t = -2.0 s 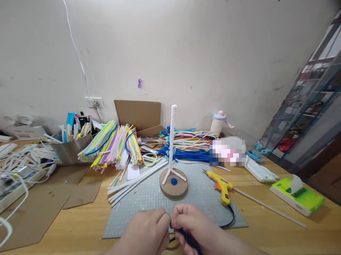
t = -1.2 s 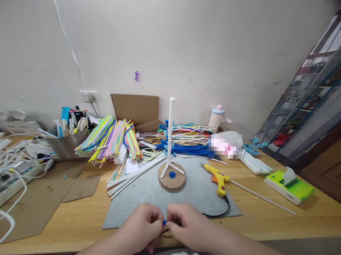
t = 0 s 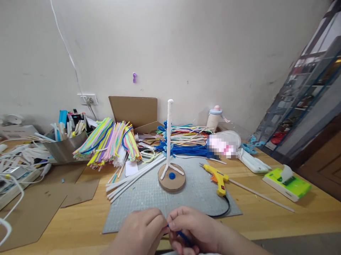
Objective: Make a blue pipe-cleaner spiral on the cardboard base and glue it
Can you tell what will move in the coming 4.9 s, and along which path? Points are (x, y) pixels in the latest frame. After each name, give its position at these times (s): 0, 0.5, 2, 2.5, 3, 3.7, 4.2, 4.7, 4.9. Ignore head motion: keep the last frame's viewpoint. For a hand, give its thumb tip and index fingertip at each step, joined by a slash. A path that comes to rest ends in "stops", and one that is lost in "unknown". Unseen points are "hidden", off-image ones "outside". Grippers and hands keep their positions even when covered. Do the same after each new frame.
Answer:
long blue pipe cleaner: (178, 233) (171, 224) (150, 217) (169, 208) (151, 193) (150, 197) (157, 199) (171, 207) (172, 207)
blue pipe cleaner: hidden hidden hidden hidden hidden (179, 124) (166, 193) (178, 212) (179, 216)
left hand: (163, 226)/(162, 235) (171, 225)/(162, 233) (119, 254)/(129, 222) (170, 209)/(163, 218) (152, 196)/(155, 193) (150, 197)/(154, 202) (158, 199)/(154, 203) (175, 209)/(170, 203) (179, 210)/(171, 207)
right hand: (173, 229)/(171, 235) (172, 229)/(177, 235) (194, 212)/(200, 214) (173, 206)/(178, 210) (166, 143)/(167, 142) (173, 105)/(171, 105) (170, 192)/(174, 200) (176, 220)/(174, 219) (180, 223)/(177, 220)

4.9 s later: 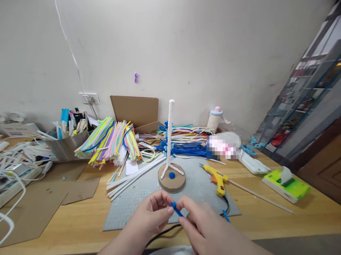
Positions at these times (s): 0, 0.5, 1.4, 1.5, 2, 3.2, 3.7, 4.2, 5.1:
long blue pipe cleaner: (173, 205) (162, 191) (144, 230) (144, 229) (162, 191) (156, 207) (165, 206) (168, 215) (164, 219)
blue pipe cleaner: (180, 213) (170, 198) (183, 231) (192, 232) (195, 235) (196, 230) (190, 223) (196, 236) hidden
left hand: (179, 207)/(172, 205) (167, 192)/(162, 192) (167, 204)/(165, 201) (167, 201)/(165, 199) (168, 192)/(160, 194) (163, 207)/(168, 208) (159, 207)/(164, 214) (158, 213)/(162, 218) (160, 221)/(158, 224)
right hand: (180, 220)/(177, 217) (168, 192)/(166, 194) (168, 211)/(165, 213) (167, 205)/(166, 208) (163, 192)/(165, 201) (165, 201)/(168, 211) (166, 202)/(167, 213) (168, 209)/(171, 214) (172, 230)/(176, 225)

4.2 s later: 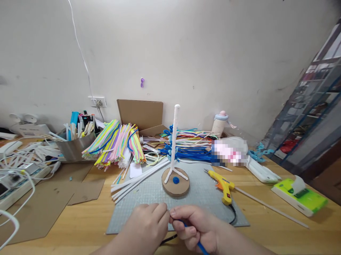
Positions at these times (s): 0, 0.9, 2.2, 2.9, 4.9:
long blue pipe cleaner: (173, 222) (169, 226) (170, 225) (170, 221) (153, 134)
blue pipe cleaner: (201, 247) hidden hidden (186, 230) (256, 155)
left hand: (162, 219)/(167, 225) (164, 228)/(162, 231) (166, 228)/(167, 234) (161, 226)/(165, 231) (100, 172)/(105, 177)
right hand: (173, 216)/(175, 221) (177, 238)/(181, 234) (176, 228)/(175, 227) (174, 223)/(175, 220) (269, 168)/(266, 172)

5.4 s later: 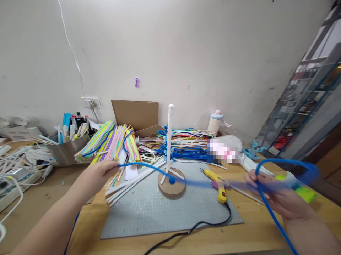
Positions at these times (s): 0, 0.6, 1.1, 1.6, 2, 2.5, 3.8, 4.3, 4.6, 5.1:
long blue pipe cleaner: (147, 166) (117, 164) (111, 186) (112, 179) (100, 193) (109, 208) stops
blue pipe cleaner: (266, 202) (204, 193) (175, 164) (158, 154) (137, 172) hidden hidden hidden hidden hidden
yellow hot glue gun: (219, 184) (219, 184) (219, 184) (218, 183) (217, 174) (197, 178) (193, 183) (191, 183) (189, 183) (186, 183)
left hand: (118, 168)/(120, 168) (112, 175)/(116, 166) (174, 184)/(175, 183) (169, 177)/(175, 174) (165, 176)/(168, 177) (163, 175)/(164, 179) stops
right hand: (255, 175)/(253, 181) (191, 176)/(193, 181) (175, 161)/(176, 159) (217, 189)/(227, 196) (214, 184)/(209, 182) (194, 180)/(194, 188) (191, 187)/(194, 196) unknown

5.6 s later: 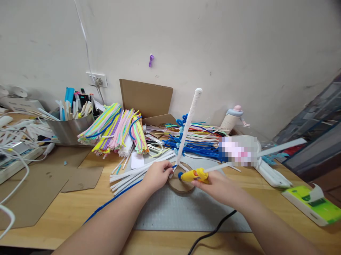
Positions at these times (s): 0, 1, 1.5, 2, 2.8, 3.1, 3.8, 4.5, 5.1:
yellow hot glue gun: (196, 176) (190, 167) (194, 166) (199, 170) (204, 178) (221, 181) (230, 184) stops
right hand: (193, 181)/(196, 186) (188, 173)/(191, 176) (192, 171)/(196, 175) (196, 175)/(205, 181) (201, 183)/(206, 190) (218, 178)/(216, 184) (189, 176)/(186, 177) (182, 174)/(181, 176) (188, 169)/(185, 174)

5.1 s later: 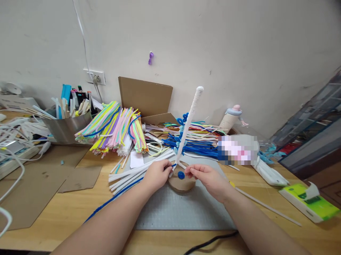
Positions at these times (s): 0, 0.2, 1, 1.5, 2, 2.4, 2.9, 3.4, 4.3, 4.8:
long blue pipe cleaner: (114, 198) (114, 198) (125, 196) (131, 204) (133, 201) (133, 200) (133, 201) (133, 201) (135, 200) (150, 194)
left hand: (172, 168)/(173, 171) (172, 168)/(173, 171) (178, 177)/(184, 177) (179, 187)/(180, 190) (179, 181)/(180, 184) (179, 180)/(181, 183) (180, 180)/(182, 184) (181, 180)/(181, 183) (180, 179)/(182, 182) (162, 218)/(165, 217)
right hand: (189, 168)/(185, 173) (196, 174)/(195, 180) (208, 173)/(203, 169) (199, 187)/(201, 194) (197, 177)/(194, 182) (194, 179)/(189, 181) (193, 184)/(187, 184) (192, 185)/(185, 182) (188, 177)/(184, 176) (187, 176)/(184, 177)

